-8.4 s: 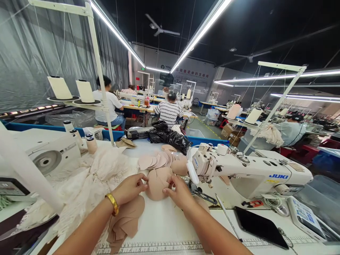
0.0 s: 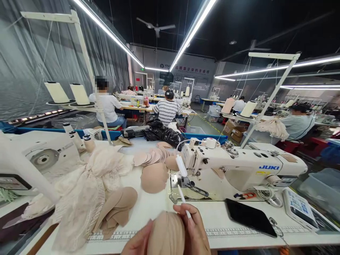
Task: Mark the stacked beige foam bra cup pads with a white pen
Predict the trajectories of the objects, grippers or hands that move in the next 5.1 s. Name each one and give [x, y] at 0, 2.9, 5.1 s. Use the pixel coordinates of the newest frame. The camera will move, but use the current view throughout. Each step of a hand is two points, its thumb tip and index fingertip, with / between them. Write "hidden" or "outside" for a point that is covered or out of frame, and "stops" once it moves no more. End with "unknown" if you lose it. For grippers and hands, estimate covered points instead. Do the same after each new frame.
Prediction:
white pen: hidden [186, 213] [182, 220]

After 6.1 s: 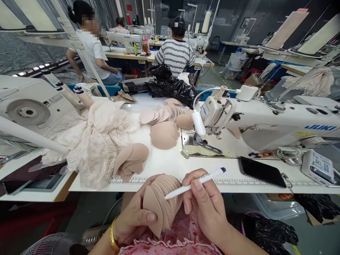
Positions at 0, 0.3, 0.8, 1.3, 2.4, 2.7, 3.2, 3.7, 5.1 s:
white pen: [195, 183] [193, 184] [191, 184] [194, 184] [185, 169] [189, 167] [188, 171] [195, 156] [198, 163]
thick stack of beige foam pads: [161, 203] [161, 204] [161, 203] [162, 202] [159, 167] [155, 169] [157, 177] [154, 185] [156, 186]
right hand: [196, 178]/[187, 185] [194, 178]/[184, 187] [193, 179]/[182, 188] [195, 179]/[185, 188] [165, 178]/[175, 159] [181, 170]/[182, 159] [177, 177]/[179, 162] [196, 148]/[187, 158] [195, 158]/[188, 169]

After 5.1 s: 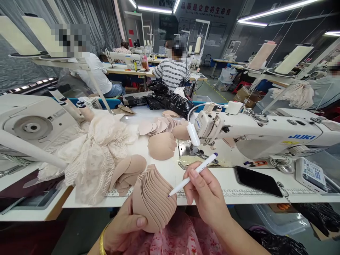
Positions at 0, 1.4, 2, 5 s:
white pen: [193, 174] [185, 180] [184, 181] [161, 182]
thick stack of beige foam pads: [154, 198] [153, 198] [154, 195] [122, 111]
small stack of beige foam pads: [131, 169] [131, 169] [131, 169] [144, 181]
left hand: [146, 219]/[155, 176] [145, 216]/[156, 176] [148, 215]/[161, 178] [131, 198]/[142, 169]
right hand: [190, 169]/[184, 180] [182, 176]/[177, 187] [181, 178]/[175, 189] [153, 185]/[151, 175]

